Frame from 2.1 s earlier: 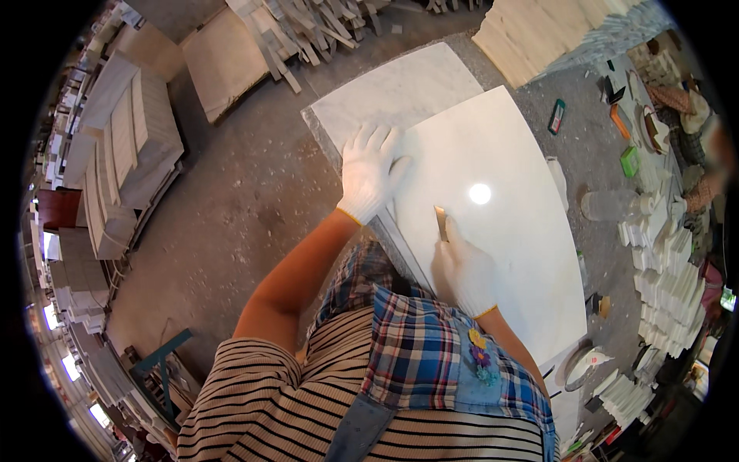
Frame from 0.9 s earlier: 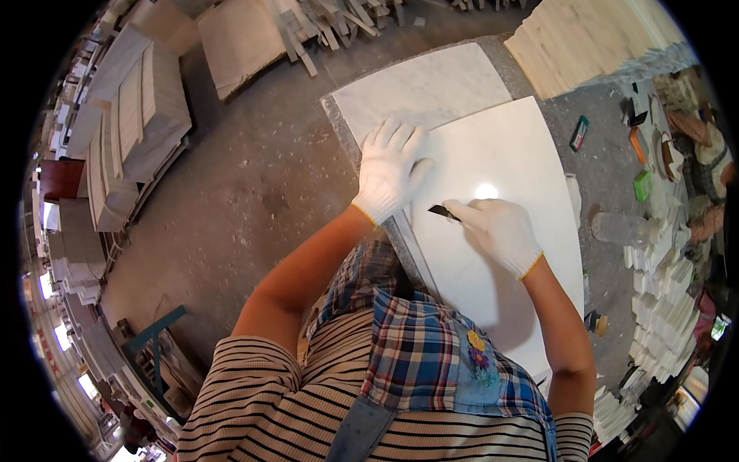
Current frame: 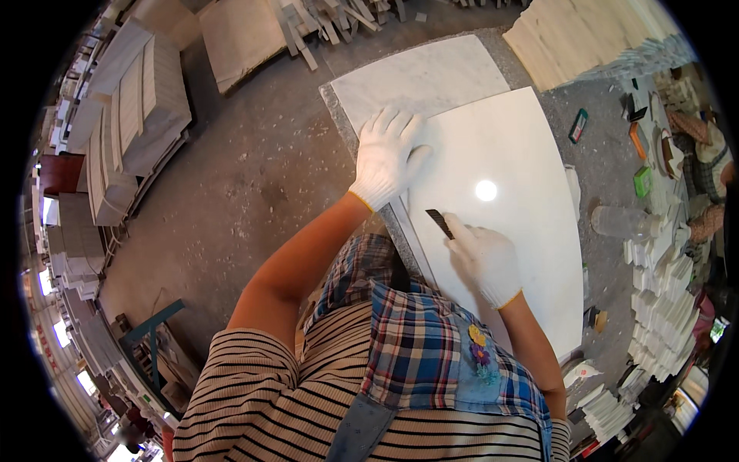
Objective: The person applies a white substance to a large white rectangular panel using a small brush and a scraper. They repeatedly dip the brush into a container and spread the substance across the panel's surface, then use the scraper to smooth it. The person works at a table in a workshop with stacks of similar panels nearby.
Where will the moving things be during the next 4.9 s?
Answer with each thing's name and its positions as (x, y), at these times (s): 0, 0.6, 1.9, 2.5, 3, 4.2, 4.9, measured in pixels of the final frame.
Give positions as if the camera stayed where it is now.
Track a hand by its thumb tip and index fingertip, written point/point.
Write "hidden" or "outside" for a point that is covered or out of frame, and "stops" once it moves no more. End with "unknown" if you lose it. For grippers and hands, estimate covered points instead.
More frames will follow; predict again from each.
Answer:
flat metal scraper blade: (440, 223) (436, 227) (433, 229) (424, 219) (433, 232) (452, 209) (563, 285)
left hand: (423, 149)/(420, 118) (423, 149)/(419, 118) (423, 149)/(421, 120) (424, 149)/(422, 119) (423, 149)/(420, 118) (426, 150)/(423, 120) (465, 262)/(478, 226)
right hand: (453, 241)/(451, 218) (445, 247)/(446, 222) (442, 249)/(441, 221) (446, 234)/(434, 214) (450, 248)/(441, 226) (469, 231)/(466, 195) (541, 295)/(568, 273)

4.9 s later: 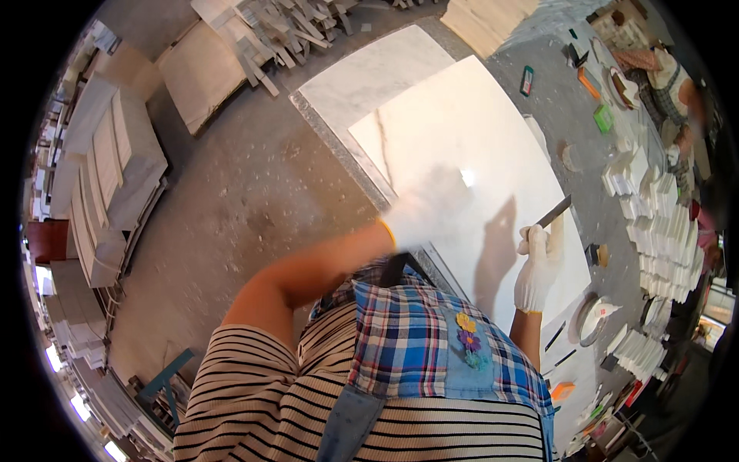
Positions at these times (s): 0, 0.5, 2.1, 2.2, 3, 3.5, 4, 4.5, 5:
flat metal scraper blade: (553, 214) (543, 257) (552, 287) (546, 282) (548, 248) (557, 181) (548, 220) (520, 178) (522, 204)
left hand: (456, 221)/(459, 185) (383, 138)/(369, 105) (440, 177)/(434, 131) (386, 124)/(362, 81) (428, 128)/(408, 87) (509, 159)/(507, 115) (491, 208)/(503, 169) (485, 182)/(488, 144) (485, 218)/(496, 175)
right hand: (535, 226)/(554, 203) (528, 269)/(532, 258) (537, 287)/(528, 283) (532, 283)/(522, 284) (533, 254)/(525, 252) (549, 196)/(548, 193) (542, 235)/(541, 232) (531, 198)/(533, 195) (523, 224)/(526, 214)

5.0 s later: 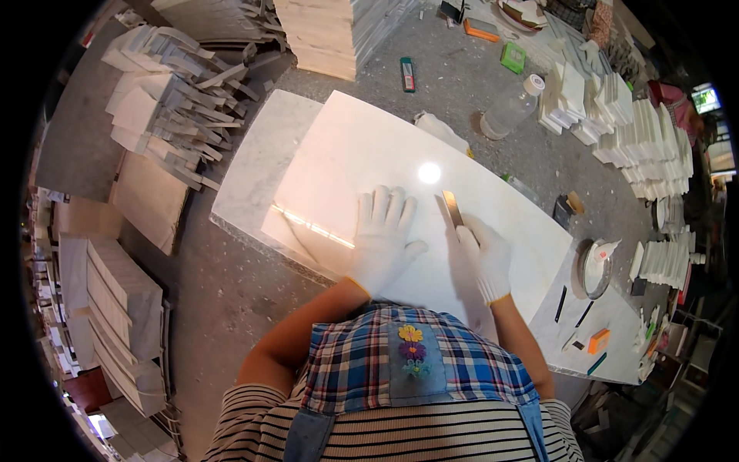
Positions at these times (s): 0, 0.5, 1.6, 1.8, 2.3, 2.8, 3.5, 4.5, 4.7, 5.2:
flat metal scraper blade: (453, 210) (454, 226) (545, 252) (521, 250) (447, 243) (433, 236) hidden (567, 304) (571, 318) (579, 333)
left hand: (420, 245)/(409, 199) (425, 257)/(419, 208) (388, 245)/(382, 206) (392, 246)/(390, 209) (408, 258)/(408, 214) (421, 258)/(424, 217) (395, 263)/(394, 235) (441, 270)/(449, 229) (452, 235)/(457, 190) (504, 384)/(505, 376)
right hand: (461, 231)/(462, 217) (456, 247)/(462, 226) (541, 271)/(544, 259) (576, 278)/(572, 269) (446, 264)/(454, 244) (433, 255)/(439, 234) (585, 287)/(581, 282) (552, 314)/(547, 310) (555, 326)/(550, 322) (566, 338)/(560, 335)

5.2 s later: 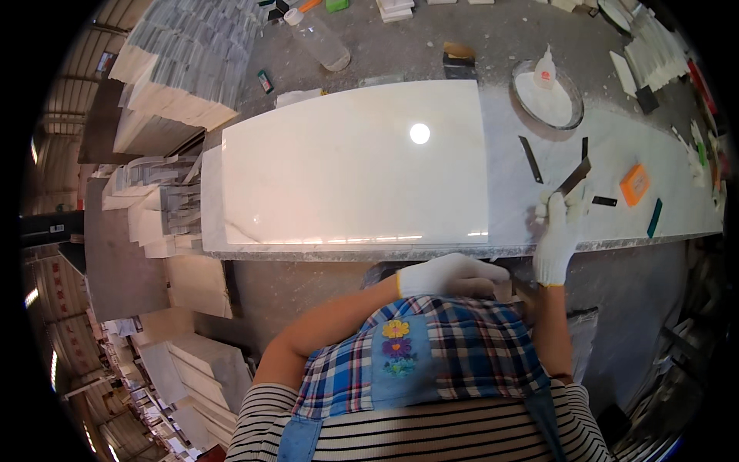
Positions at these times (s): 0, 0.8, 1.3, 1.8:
flat metal scraper blade: (574, 178) (542, 172) (531, 145) (452, 129)
left hand: (492, 287)/(503, 278) (473, 197)/(467, 147) (226, 253)/(208, 259) (440, 226)/(419, 177)
right hand: (558, 193)/(551, 194) (524, 194)/(520, 195) (519, 167)/(513, 167) (453, 153)/(448, 152)

